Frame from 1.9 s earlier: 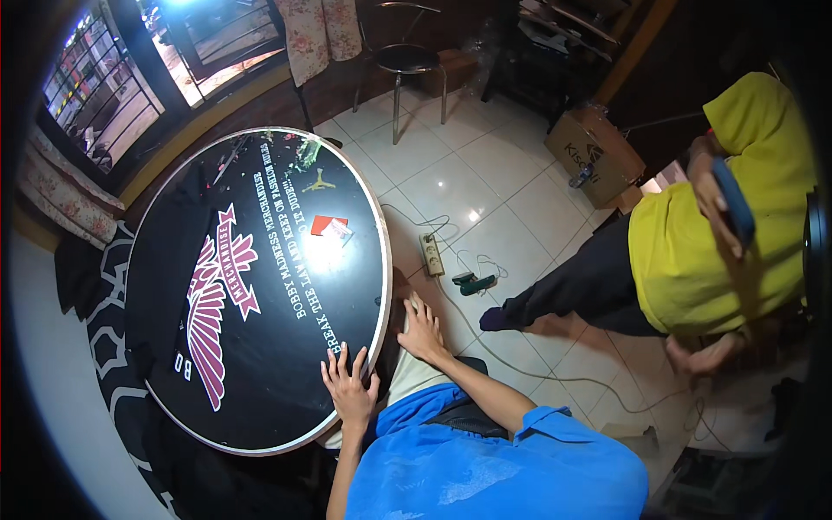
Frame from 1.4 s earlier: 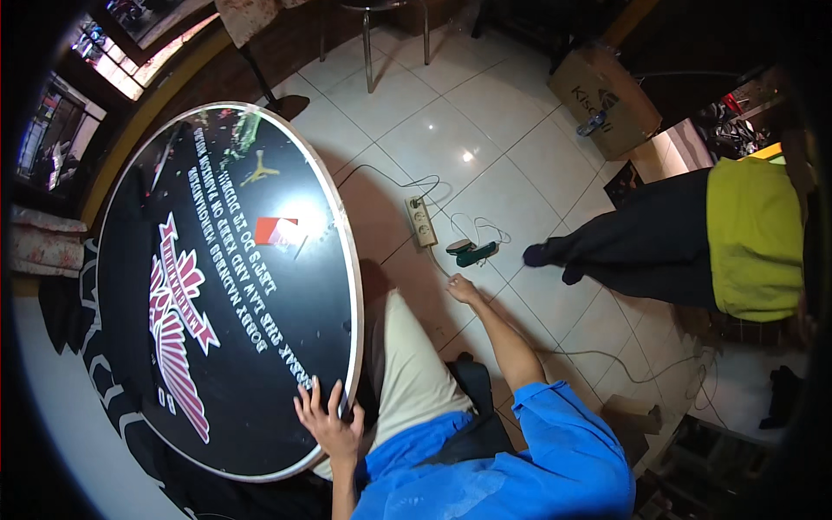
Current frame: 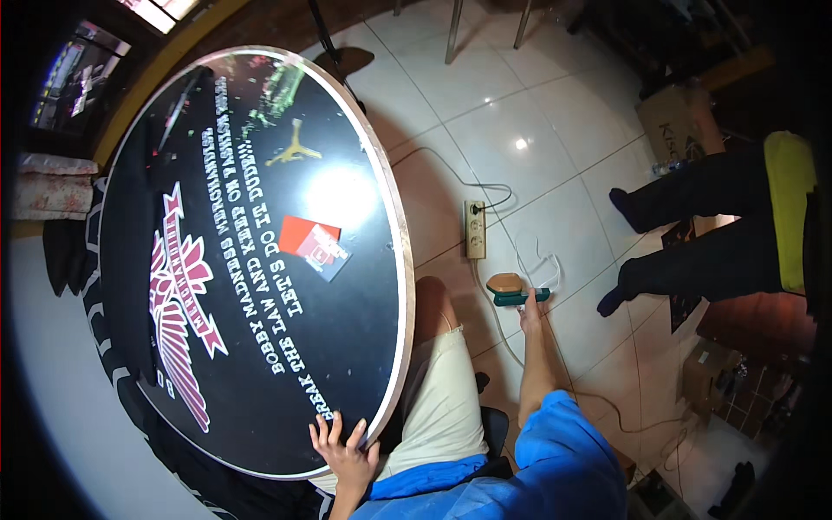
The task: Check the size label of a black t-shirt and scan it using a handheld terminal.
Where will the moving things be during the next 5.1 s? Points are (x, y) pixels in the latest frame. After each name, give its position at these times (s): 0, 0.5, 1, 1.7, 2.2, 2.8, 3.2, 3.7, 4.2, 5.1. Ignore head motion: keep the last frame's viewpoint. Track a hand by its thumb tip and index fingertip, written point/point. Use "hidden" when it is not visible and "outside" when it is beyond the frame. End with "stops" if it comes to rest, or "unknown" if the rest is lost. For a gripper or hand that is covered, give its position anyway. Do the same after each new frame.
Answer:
green mini iron with tan soleplate and white cord: (516, 291) (553, 375) outside outside outside outside outside outside outside (223, 429)
left hand: (371, 441)/(361, 423) (390, 417)/(400, 396) outside (345, 446)/(340, 403) (330, 440)/(323, 397) (311, 447)/(296, 409) (350, 474)/(341, 454) (354, 458)/(348, 420) (265, 444)/(288, 403) (213, 417)/(222, 385)
right hand: (529, 286)/(527, 288) (567, 314)/(548, 300) (554, 444)/(537, 415) (321, 452)/(302, 432) (333, 439)/(323, 420) (334, 481)/(336, 464) (362, 471)/(347, 442) (358, 467)/(352, 434) (467, 372)/(444, 365) (536, 271)/(541, 269)

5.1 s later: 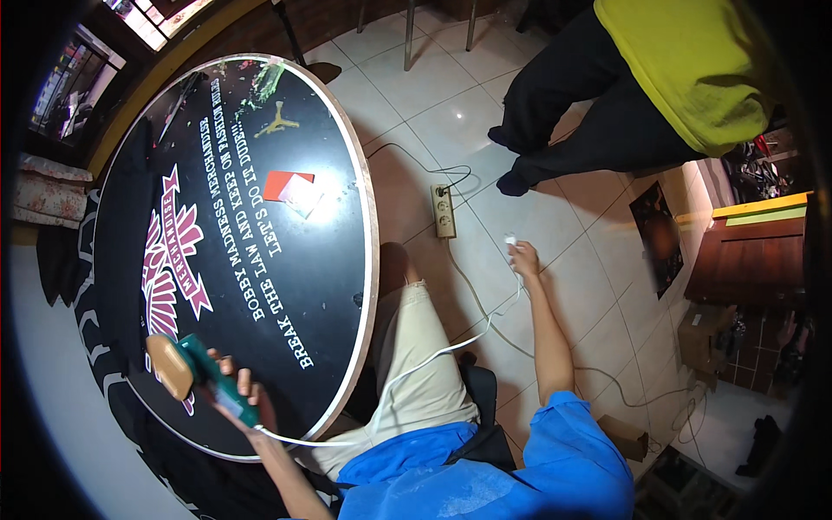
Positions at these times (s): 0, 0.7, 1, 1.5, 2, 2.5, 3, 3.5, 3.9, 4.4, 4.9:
green mini iron with tan soleplate and white cord: (199, 373) (234, 339) (224, 350) (227, 351) (271, 316) (352, 304) (324, 133) (291, 116) (288, 104) stops
left hand: (195, 389)/(204, 353) (246, 355)/(244, 307) (241, 363)/(234, 317) (239, 360)/(236, 317) (277, 334)/(290, 295) (372, 317)/(374, 295) (286, 361)/(280, 349) (293, 356)/(282, 342) (259, 372)/(260, 366) (219, 432)/(220, 433) (225, 430)/(233, 430)
right hand: (500, 245)/(504, 243) (459, 219)/(457, 213) (451, 219)/(451, 216) (450, 222)/(448, 216) (445, 219)/(442, 217) (371, 351)/(370, 294) (355, 176)/(363, 142) (323, 138)/(324, 105) stops

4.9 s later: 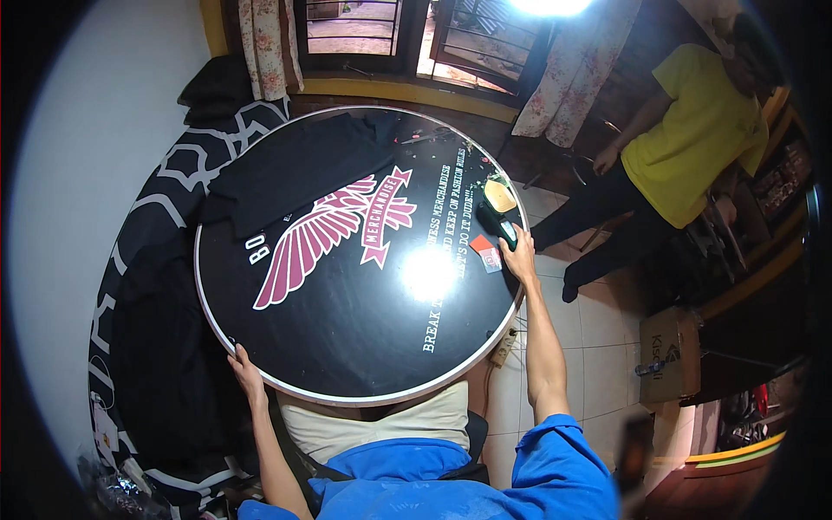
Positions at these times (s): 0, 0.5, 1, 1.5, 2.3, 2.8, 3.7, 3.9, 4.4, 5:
orange rectangular pad: (482, 244) (482, 244) (483, 247) (479, 254) (374, 235) (332, 281) (328, 283) (333, 288) (357, 319) (357, 319)
translucent size L label: (491, 260) hidden hidden hidden (390, 247) (362, 280) hidden hidden (459, 385) hidden
black t-shirt: (296, 166) (296, 166) (296, 171) (306, 249) (362, 368) (370, 388) (367, 409) (368, 404) (370, 411) (372, 401)
left hand: (236, 343)/(229, 351) (256, 311)/(246, 296) (294, 215)/(293, 209) (323, 302)/(324, 304) (349, 362)/(338, 336) (375, 383)/(374, 355) (318, 301)/(308, 282) (339, 303)/(326, 273) (326, 358)/(317, 349) (279, 387)/(276, 378)
right hand: (498, 240)/(513, 222) (493, 252)/(503, 235) (478, 266)/(485, 248) (480, 268)/(483, 257) (386, 246)/(377, 236) (374, 282)/(359, 275) (443, 392)/(440, 392) (443, 390)/(436, 390) (442, 394)/(444, 391) (460, 345)/(461, 342)

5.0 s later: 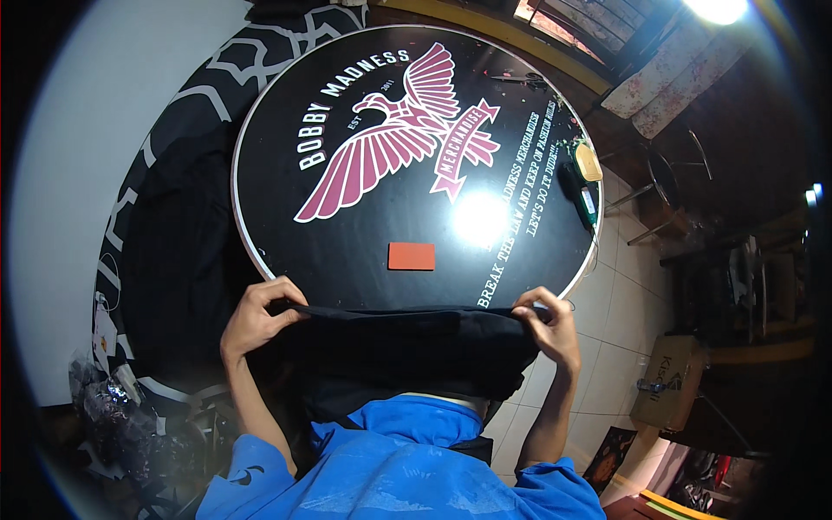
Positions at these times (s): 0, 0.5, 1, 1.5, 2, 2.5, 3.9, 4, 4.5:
translucent size L label: hidden hidden hidden hidden (578, 478) hidden (512, 245) stops
black t-shirt: (410, 351) (405, 325) (404, 325) (403, 377) (410, 441) (413, 397) (408, 316) stops
left hand: (307, 314)/(306, 303) (324, 315)/(328, 303) (324, 332)/(318, 324) (311, 353)/(305, 346) (251, 503)/(265, 501) (325, 354)/(328, 351) (333, 222)/(331, 214) (335, 238)/(336, 223) (388, 277)/(393, 254)
right hand: (515, 311)/(517, 308) (503, 266)/(504, 259) (475, 358)/(474, 324) (489, 371)/(480, 357) (557, 485)/(539, 483) (477, 364)/(473, 353) (494, 252)/(507, 232) (498, 249)/(511, 235) (480, 249)/(495, 216)

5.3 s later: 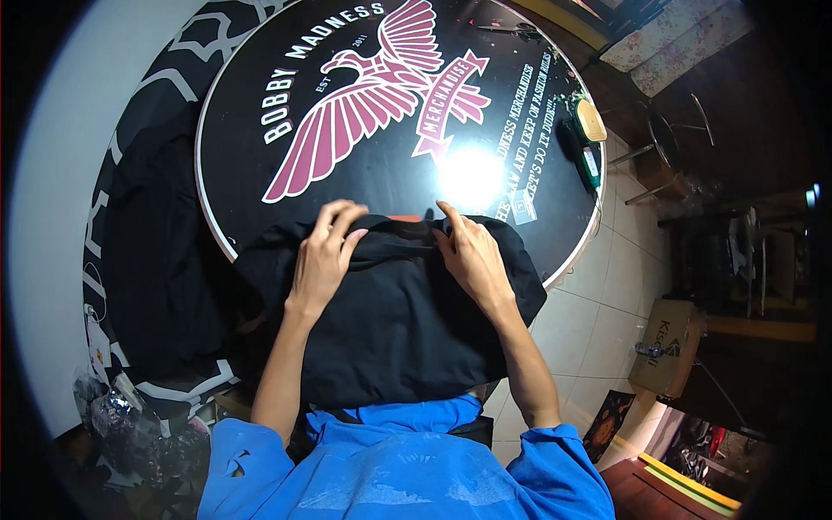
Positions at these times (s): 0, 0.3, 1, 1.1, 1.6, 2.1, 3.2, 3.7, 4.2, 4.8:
left hand: (364, 230)/(362, 220) (355, 240)/(351, 232) (347, 249)/(344, 247) (353, 218)/(349, 215) (379, 261)/(384, 244) (375, 267)/(373, 259) (380, 242)/(375, 227) (388, 251)/(377, 238) (385, 219)/(380, 208) (376, 280)/(375, 269)
right hand: (438, 234)/(443, 218) (456, 242)/(459, 227) (473, 246)/(476, 229) (460, 226)/(464, 206) (411, 264)/(408, 245) (417, 264)/(425, 252) (414, 250)/(430, 222) (413, 253)/(416, 229) (416, 232)/(422, 210) (432, 280)/(426, 267)

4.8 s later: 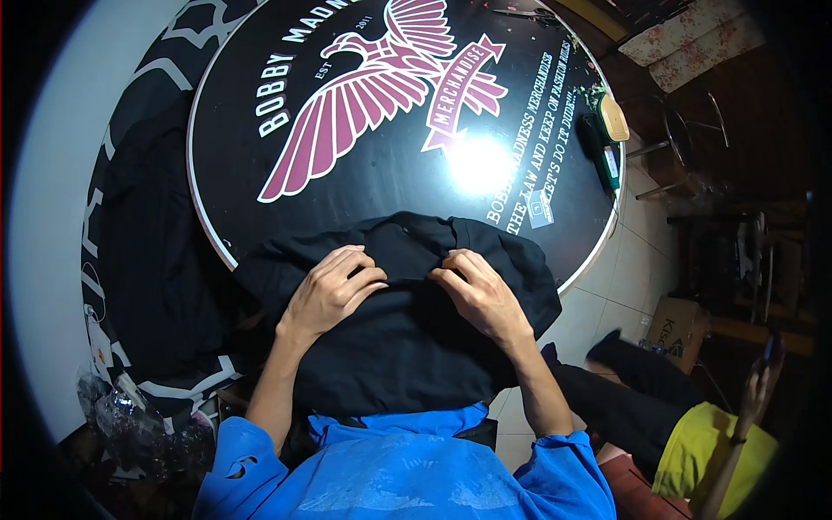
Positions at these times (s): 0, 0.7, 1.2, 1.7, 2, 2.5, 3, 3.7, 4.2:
orange rectangular pad: hidden hidden hidden hidden (388, 229) (397, 231) (407, 239) hidden hidden
left hand: (382, 284)/(380, 273) (390, 256)/(392, 233) (386, 262)/(379, 224) (381, 224)/(380, 199) (358, 232)/(354, 222) (370, 238)/(366, 230) (366, 240)/(366, 235) (378, 276)/(382, 263) (385, 265)/(383, 244)
right hand: (441, 284)/(435, 270) (431, 265)/(425, 233) (426, 268)/(434, 221) (431, 229)/(429, 202) (422, 236)/(424, 221) (426, 254)/(424, 230) (420, 254)/(421, 238) (431, 276)/(435, 260) (431, 269)/(431, 241)

